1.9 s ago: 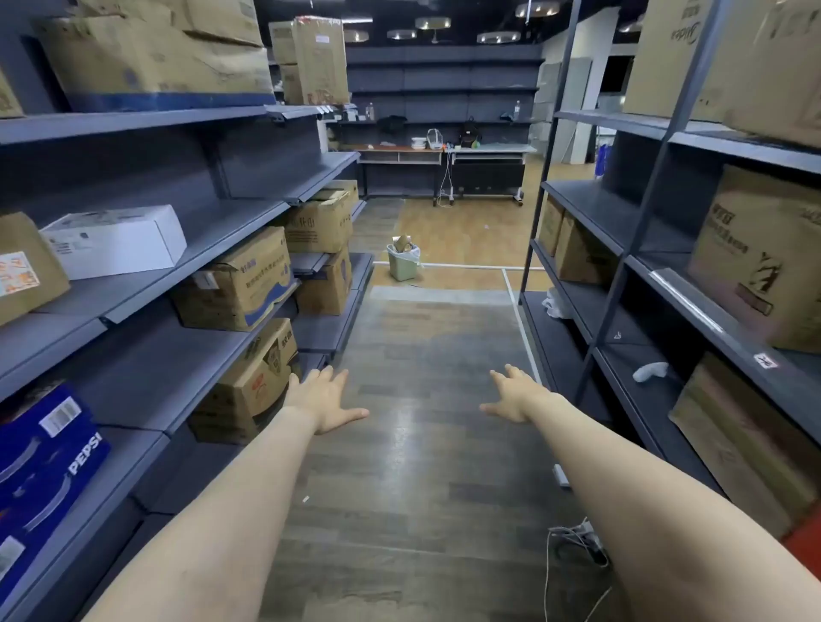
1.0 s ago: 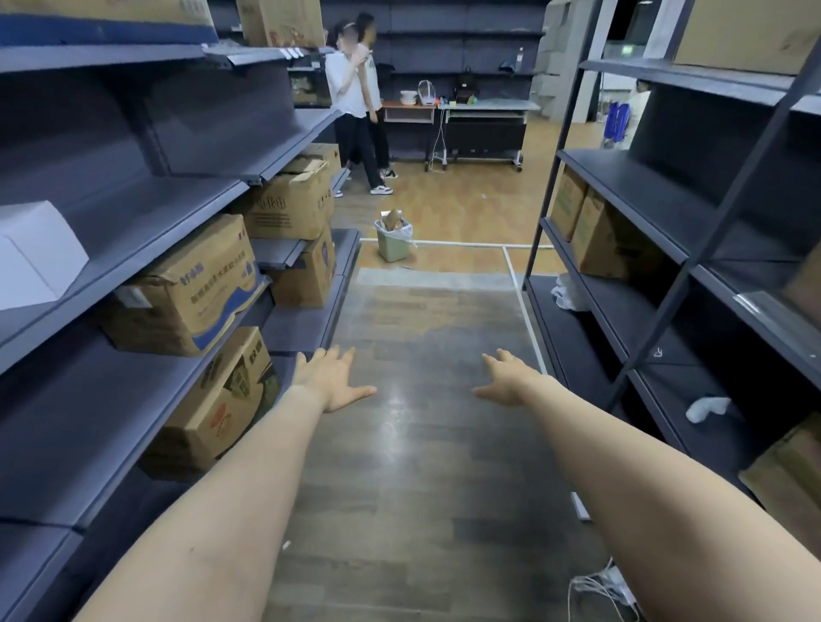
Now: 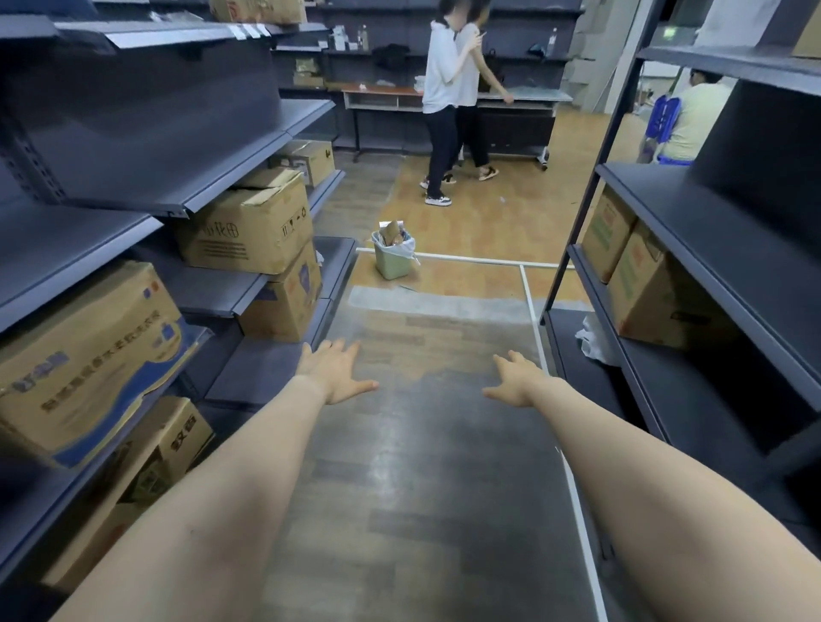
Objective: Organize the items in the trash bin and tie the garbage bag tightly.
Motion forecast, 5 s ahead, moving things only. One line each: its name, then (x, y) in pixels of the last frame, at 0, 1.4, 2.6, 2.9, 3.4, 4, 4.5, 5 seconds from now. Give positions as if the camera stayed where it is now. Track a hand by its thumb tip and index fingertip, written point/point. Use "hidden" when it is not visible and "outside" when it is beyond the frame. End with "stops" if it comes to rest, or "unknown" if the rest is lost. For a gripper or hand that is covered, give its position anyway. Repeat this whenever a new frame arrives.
left hand: (380, 381)/(358, 337) (410, 209)/(397, 195) (402, 164)/(391, 157) (402, 161)/(389, 156) (396, 165)/(383, 163) (395, 195)/(383, 193) (396, 228)/(385, 224) (391, 249)/(385, 246)
right hand: (483, 389)/(498, 353) (454, 214)/(460, 201) (439, 166)/(442, 160) (434, 162)/(436, 156) (426, 162)/(425, 159) (420, 196)/(419, 193) (416, 226)/(414, 222) (409, 247)/(407, 242)

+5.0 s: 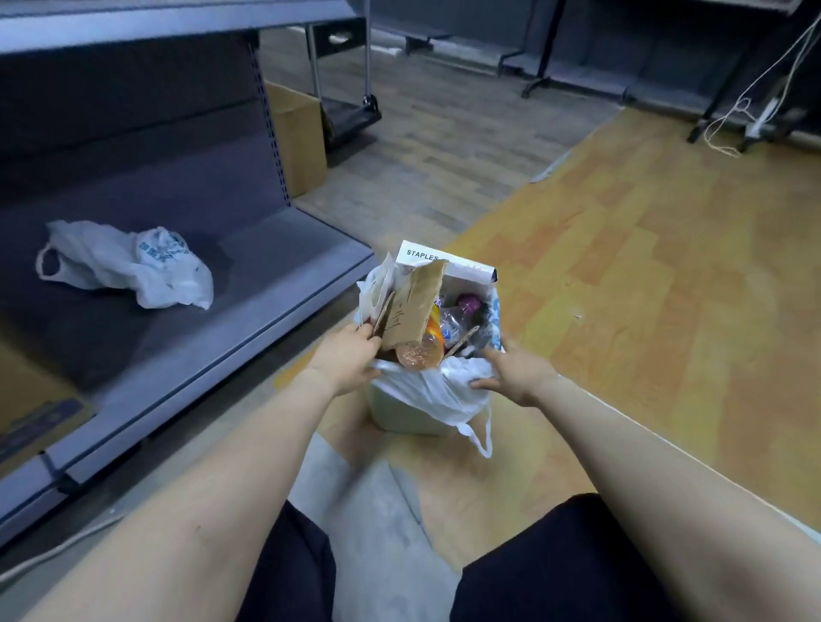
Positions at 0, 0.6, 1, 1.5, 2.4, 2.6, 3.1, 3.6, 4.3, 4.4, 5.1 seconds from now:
white staples box: (448, 263) (448, 263) (441, 263) (456, 284) (464, 287) (466, 285) (471, 287) (461, 289) (467, 285) (463, 288) (455, 299)
yellow-label plastic bottle: (426, 340) (426, 340) (426, 340) (426, 340) (426, 340) (426, 340) (426, 340) (426, 340) (418, 309) (413, 312) (410, 316)
brown cardboard piece: (413, 305) (413, 305) (412, 310) (415, 312) (390, 301) (405, 294) (415, 287) (411, 287) (403, 287) stops
left hand: (382, 365)/(374, 340) (379, 365)/(368, 360) (405, 367)/(379, 348) (424, 369)/(383, 352) (381, 309)/(382, 272) (377, 323)/(398, 276) (413, 303)/(416, 268) (425, 291)/(420, 288) (416, 354)/(417, 325) (410, 362)/(408, 333) (418, 355)/(418, 318)
right hand: (467, 383)/(478, 350) (479, 290)/(512, 248) (471, 281)/(483, 277) (458, 312)/(462, 284) (463, 310)/(477, 283) (461, 310)/(476, 281) (466, 312)/(482, 283) (456, 324)/(470, 287) (478, 312)/(493, 279) (476, 314)/(489, 281) (432, 330)/(436, 306)

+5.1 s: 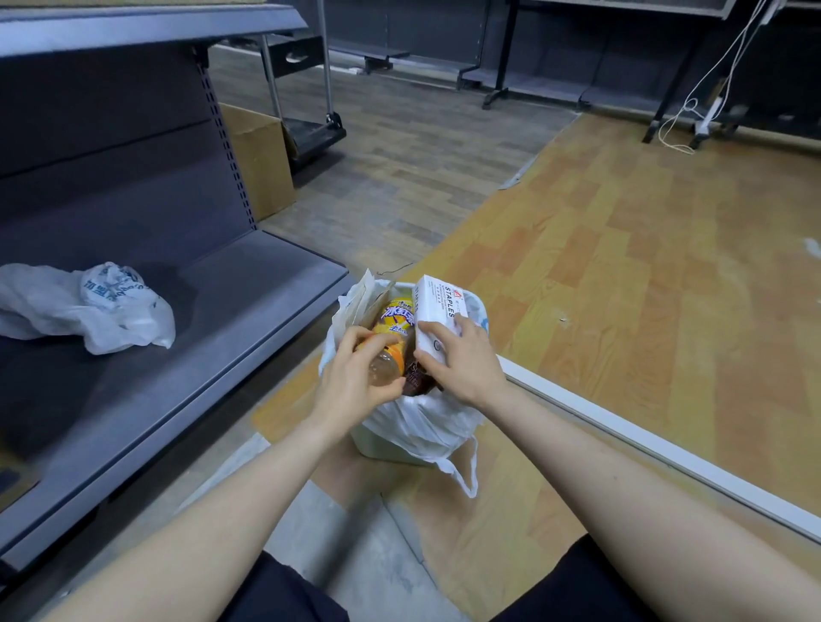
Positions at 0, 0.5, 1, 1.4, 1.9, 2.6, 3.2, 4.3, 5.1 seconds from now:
white plastic garbage bag: (417, 421) (417, 421) (417, 421) (417, 421) (443, 427) (482, 411) (480, 397) (424, 397) (393, 398)
white staples box: (439, 315) (441, 331) (444, 337) (446, 334) (449, 334) (454, 338) (452, 336) (439, 322) (439, 322)
yellow-label plastic bottle: (391, 339) (404, 313) (407, 331) (405, 323) (402, 325) (406, 340) (405, 338) (393, 328) (393, 328)
left hand: (404, 380)/(400, 340) (415, 375)/(401, 354) (406, 377)/(386, 335) (460, 384)/(455, 328) (481, 429)/(473, 354) (472, 379)/(478, 358) (483, 402)/(458, 383) (398, 399)/(384, 397) (349, 392)/(356, 394)
right hand: (417, 352)/(419, 324) (443, 358)/(435, 353) (432, 371)/(438, 355) (476, 343)/(474, 312) (477, 397)/(464, 404) (507, 394)/(496, 398) (481, 346)/(506, 325) (469, 371)/(450, 357) (410, 405)/(427, 399)

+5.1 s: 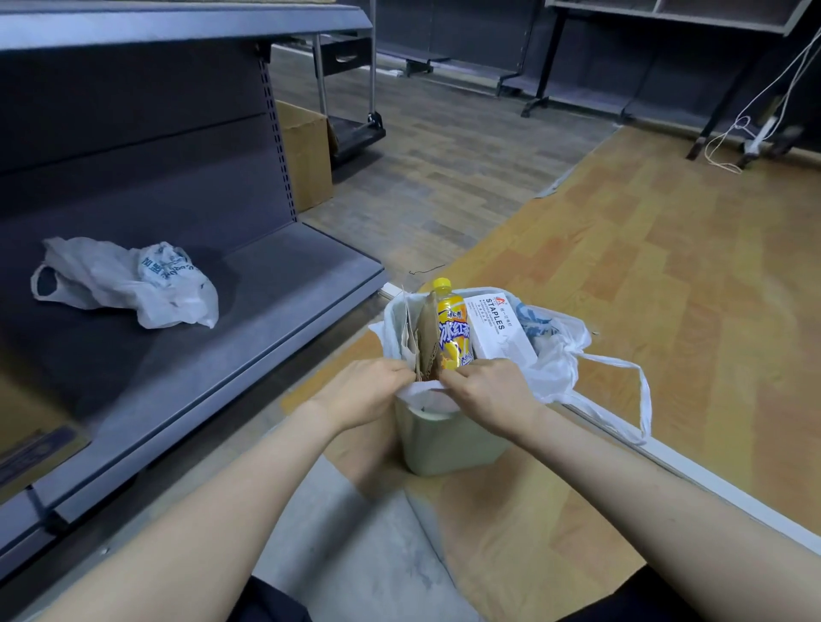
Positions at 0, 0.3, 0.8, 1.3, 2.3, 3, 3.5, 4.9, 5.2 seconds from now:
white plastic garbage bag: (443, 391) (456, 392) (465, 393) (462, 399) (462, 414) (474, 383) (453, 376) (437, 369) (431, 373)
white staples box: (498, 328) (498, 328) (498, 328) (498, 328) (498, 328) (466, 324) (449, 322) (467, 340) (467, 340)
yellow-label plastic bottle: (452, 333) (452, 333) (452, 333) (452, 333) (452, 333) (443, 348) (397, 327) (418, 339) (430, 350)
brown cardboard piece: (427, 336) (427, 336) (424, 359) (433, 371) (424, 363) (441, 379) (461, 380) (428, 373) (466, 400)
left hand: (389, 384)/(395, 387) (372, 325)/(378, 324) (381, 315)/(382, 317) (383, 299)/(372, 312) (388, 270)/(385, 291) (462, 364)/(460, 331) (483, 356)/(450, 343) (377, 317)/(359, 331) (332, 348)/(305, 333)
right hand: (449, 402)/(469, 397) (420, 326)/(425, 286) (406, 355)/(407, 347) (416, 369)/(429, 366) (444, 403)/(424, 418) (492, 282)/(488, 289) (463, 290)/(462, 300) (418, 386)/(410, 323) (489, 355)/(504, 280)

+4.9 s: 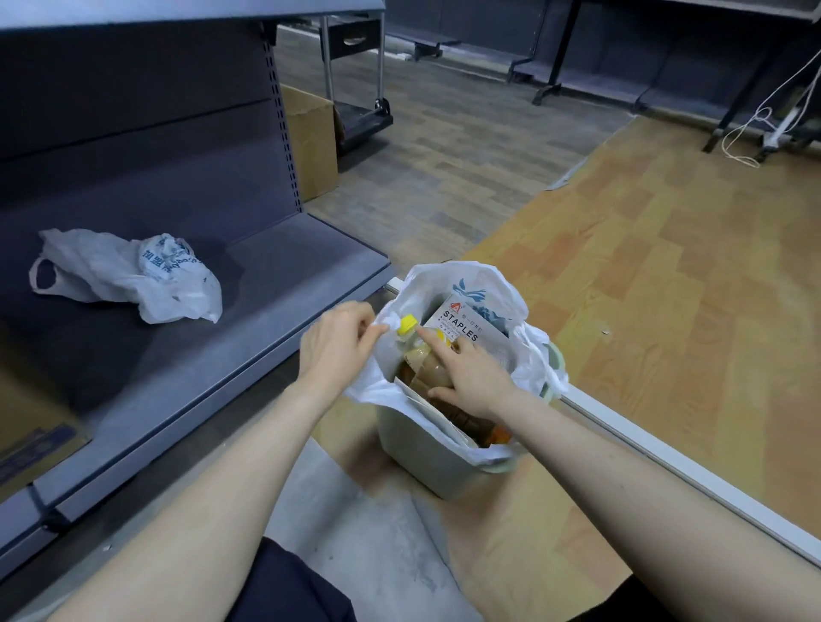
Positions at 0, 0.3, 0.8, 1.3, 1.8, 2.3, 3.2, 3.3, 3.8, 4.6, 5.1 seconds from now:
white plastic garbage bag: (449, 378) (441, 379) (473, 401) (484, 391) (471, 410) (464, 378) (476, 385) (476, 382) (477, 388) (464, 393) (458, 396)
yellow-label plastic bottle: (430, 346) (444, 363) (444, 363) (444, 363) hidden hidden hidden hidden hidden hidden hidden
brown cardboard piece: (443, 389) (490, 428) stops
left hand: (385, 320)/(367, 334) (339, 351)/(311, 336) (388, 260)/(389, 300) (452, 303)/(465, 264) (449, 321)/(479, 282) (421, 312)/(446, 272) (467, 331)/(498, 296) (460, 328)/(486, 288) (471, 336)/(451, 274) (447, 339)/(446, 299) (449, 325)/(463, 330)
right hand: (426, 390)/(419, 324) (502, 362)/(519, 284) (597, 238)/(601, 272) (516, 284)/(505, 228) (467, 322)/(460, 267) (428, 380)/(412, 333) (495, 309)/(497, 277) (475, 326)/(461, 307) (476, 313)/(460, 302) (471, 343)/(448, 346) (489, 311)/(474, 347)

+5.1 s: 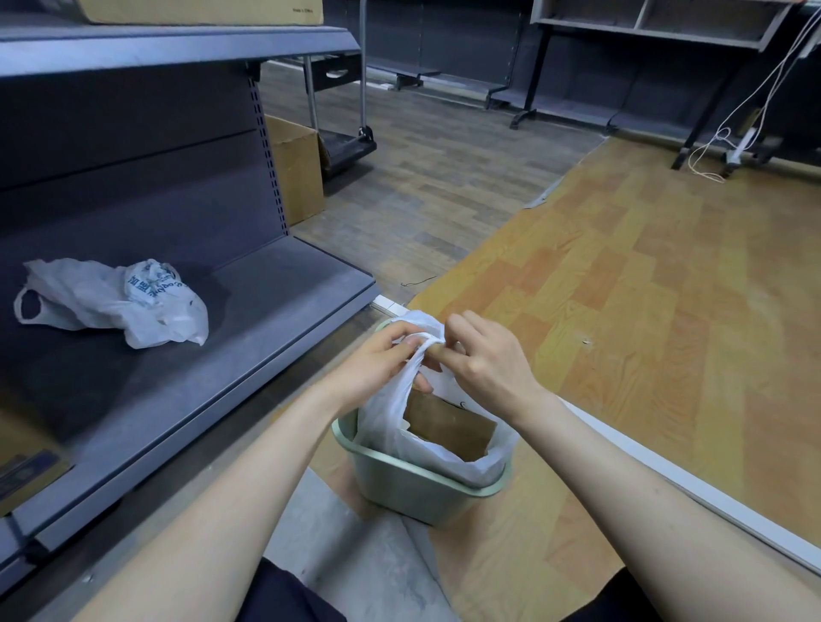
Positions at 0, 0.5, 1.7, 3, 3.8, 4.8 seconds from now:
white plastic garbage bag: (434, 404) (432, 410) (419, 415) (412, 429) (414, 415) (414, 423)
left hand: (424, 336)/(438, 341) (413, 337)/(415, 349) (331, 352)/(319, 365) (438, 447)/(427, 386) (405, 418)/(383, 402) (402, 427)/(365, 408)
right hand: (458, 321)/(448, 356) (436, 335)/(440, 345) (496, 401)/(521, 411) (452, 414)/(479, 427) (392, 483)/(432, 436) (434, 421)/(451, 425)

